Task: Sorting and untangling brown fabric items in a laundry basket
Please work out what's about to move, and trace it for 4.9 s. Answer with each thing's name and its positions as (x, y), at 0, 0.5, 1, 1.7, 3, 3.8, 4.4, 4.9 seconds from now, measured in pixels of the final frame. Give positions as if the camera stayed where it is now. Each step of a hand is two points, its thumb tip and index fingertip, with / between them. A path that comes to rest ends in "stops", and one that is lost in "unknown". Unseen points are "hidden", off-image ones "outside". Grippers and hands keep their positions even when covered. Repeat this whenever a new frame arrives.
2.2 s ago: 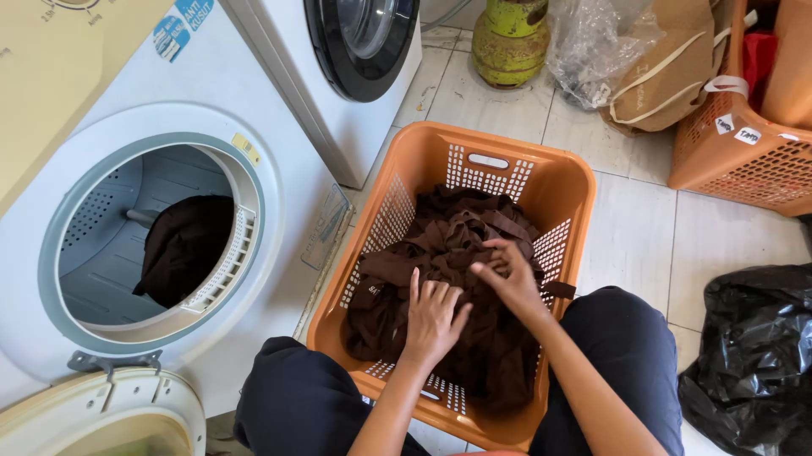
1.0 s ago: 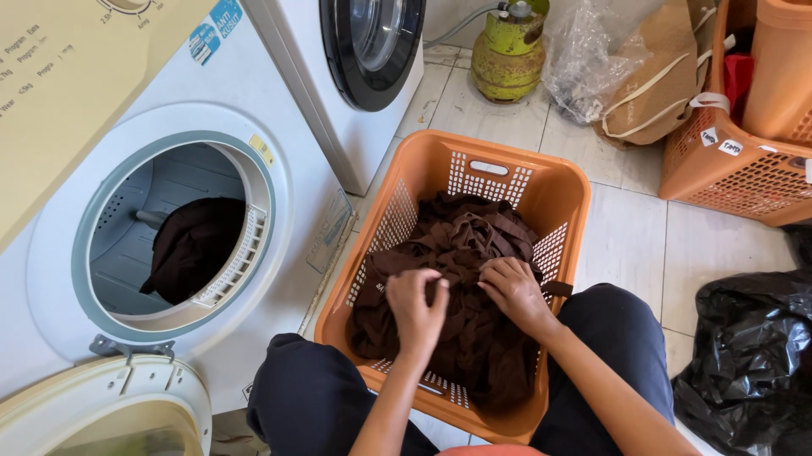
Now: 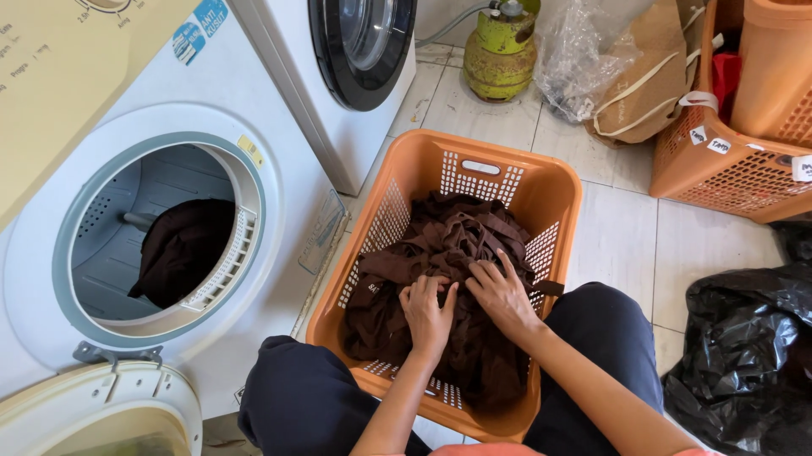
left hand: (457, 284)/(447, 288) (451, 285)/(445, 286) (436, 278)/(433, 276) (421, 290)/(424, 291) (449, 307)/(440, 306) (446, 289)/(444, 291) (448, 296)/(445, 298) (441, 289)/(440, 306)
right hand: (474, 287)/(474, 283) (565, 237)/(563, 234) (497, 242)/(515, 210) (475, 278)/(473, 277) (480, 273)/(478, 266) (469, 306)/(464, 299) (490, 286)/(491, 280) (485, 280)/(485, 276)

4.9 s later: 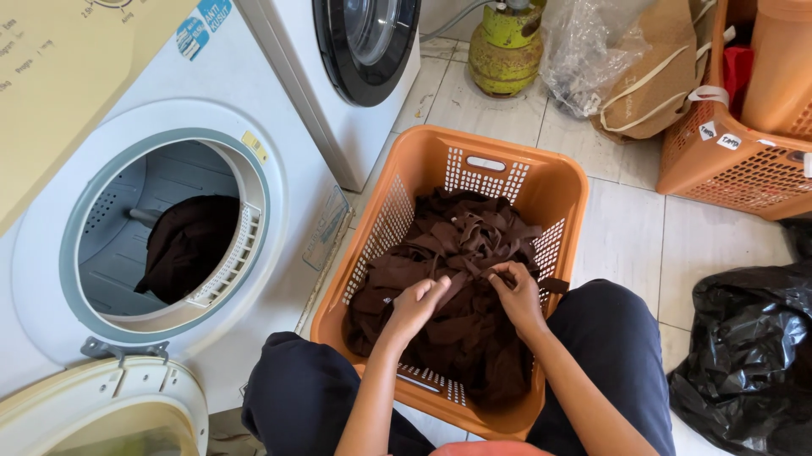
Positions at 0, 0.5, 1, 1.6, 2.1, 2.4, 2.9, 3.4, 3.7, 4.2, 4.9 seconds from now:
left hand: (446, 286)/(445, 303) (436, 286)/(441, 284) (407, 273)/(415, 270) (411, 274)/(415, 271) (435, 284)/(426, 272) (419, 293)/(422, 271) (417, 268)/(420, 264) (455, 307)/(445, 288) (452, 290)/(448, 297) (412, 271)/(418, 281) (445, 303)/(446, 329)
right hand: (491, 277)/(491, 273) (477, 284)/(473, 260) (446, 275)/(445, 277) (404, 253)/(397, 213) (475, 243)/(466, 236) (480, 240)/(494, 223) (452, 295)/(446, 270) (462, 267)/(459, 267) (475, 257)/(473, 255) (474, 241)/(470, 239) (485, 239)/(493, 246)

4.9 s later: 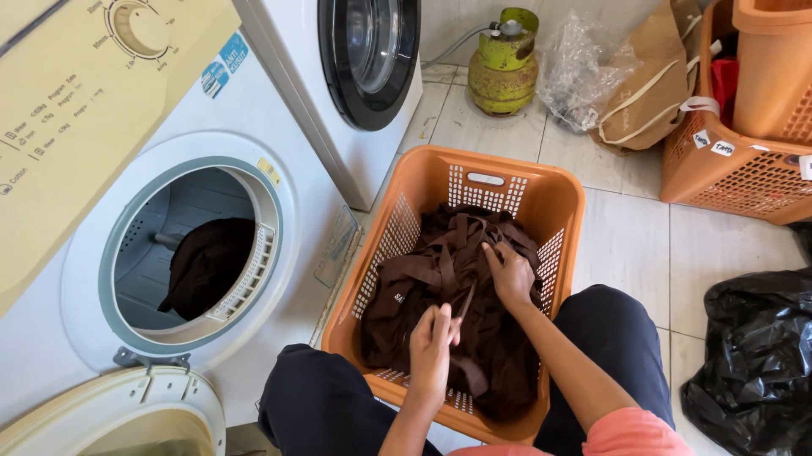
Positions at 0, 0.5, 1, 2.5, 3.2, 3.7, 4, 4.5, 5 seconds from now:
left hand: (447, 310)/(449, 335) (386, 355)/(395, 379) (470, 318)/(455, 296) (421, 374)/(426, 345) (465, 285)/(476, 276) (453, 307)/(456, 310) (452, 306)/(457, 309) (431, 296)/(436, 299) (440, 310)/(442, 314)
right hand: (486, 249)/(494, 256) (494, 240)/(501, 244) (469, 283)/(479, 286) (507, 228)/(508, 232) (523, 235)/(519, 237) (478, 271)/(474, 263) (476, 272)/(475, 276) (549, 199)/(550, 202) (462, 302)/(456, 265)

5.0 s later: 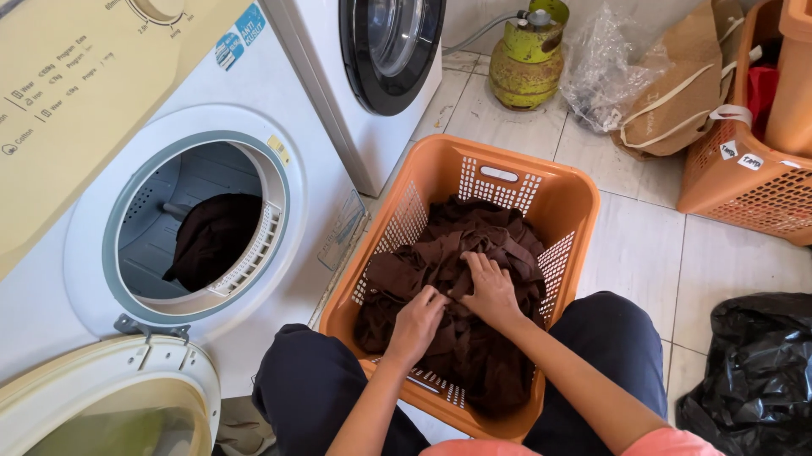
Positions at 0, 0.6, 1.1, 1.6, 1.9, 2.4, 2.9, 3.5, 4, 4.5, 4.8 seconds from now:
left hand: (443, 304)/(445, 308) (446, 325)/(452, 329) (457, 310)/(434, 293) (439, 287)/(430, 271) (446, 297)/(434, 273) (389, 271)/(401, 252) (442, 278)/(437, 264) (456, 312)/(446, 294) (438, 309)/(438, 292) (413, 292)/(427, 289) (435, 303)/(430, 286)
right hand: (466, 297)/(463, 259) (483, 288)/(479, 283) (483, 270)/(479, 266) (485, 271)/(492, 249) (474, 299)/(475, 284) (528, 243)/(529, 239) (589, 176)/(593, 169) (467, 303)/(466, 296) (469, 284)/(468, 280) (450, 320)/(452, 314) (478, 294)/(470, 304)

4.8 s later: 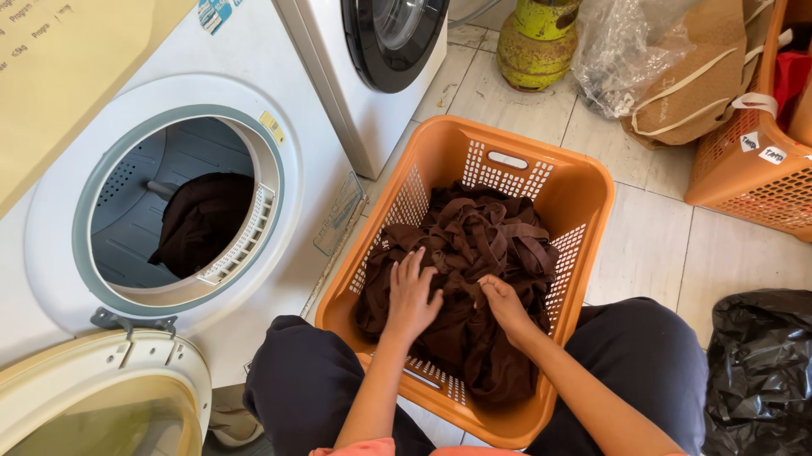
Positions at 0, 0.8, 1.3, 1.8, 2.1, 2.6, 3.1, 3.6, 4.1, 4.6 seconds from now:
tangled brown fabric aprons with straps: (459, 284) (461, 279) (468, 274) (476, 273) (479, 275) (476, 279) (473, 279) (468, 281) stops
left hand: (439, 292)/(435, 274) (466, 296)/(463, 302) (437, 259)/(433, 259) (463, 309)/(463, 291) (480, 332)/(474, 320) (458, 280)/(439, 254) (440, 279)/(435, 261) (448, 269)/(443, 260) (423, 250)/(424, 233) (425, 250)/(441, 224)
right hand: (484, 284)/(475, 293) (476, 260)/(471, 250) (444, 323)/(470, 262) (567, 156)/(556, 171) (523, 173)/(534, 176) (482, 271)/(472, 247) (469, 267)/(463, 263) (475, 265)/(479, 256) (477, 239)/(487, 231) (450, 273)/(458, 273)

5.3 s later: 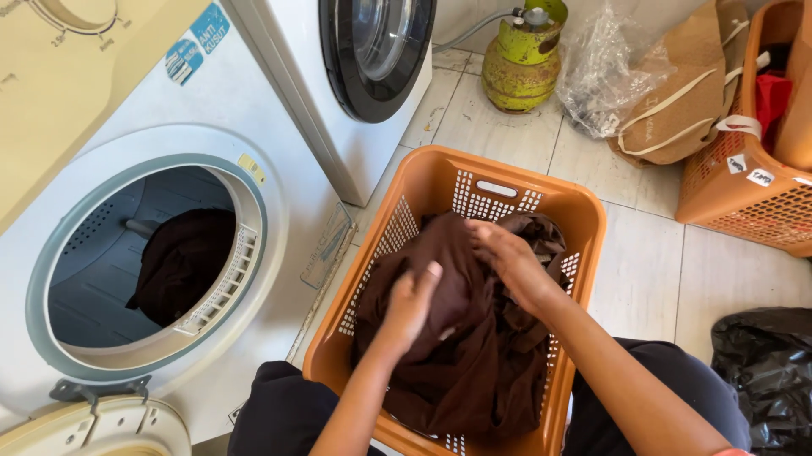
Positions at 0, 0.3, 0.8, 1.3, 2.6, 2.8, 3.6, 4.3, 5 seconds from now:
tangled brown fabric aprons with straps: (457, 317) (463, 308) (470, 304) (473, 289) (468, 308) (473, 302) (477, 300) (472, 310) (484, 296)
left hand: (434, 272)/(436, 275) (406, 186)/(404, 200) (473, 223)/(431, 205) (418, 144)/(401, 164) (442, 204)/(437, 212) (453, 209)/(448, 210) (405, 226)/(396, 218) (407, 202)/(443, 194) (446, 263)/(452, 231)
right hand: (483, 231)/(468, 221) (453, 265)/(466, 219) (494, 226)/(513, 170) (482, 237)/(479, 232) (476, 274)/(477, 206) (514, 213)/(521, 210) (609, 208)/(599, 183) (509, 227)/(503, 225) (627, 190)/(621, 185)

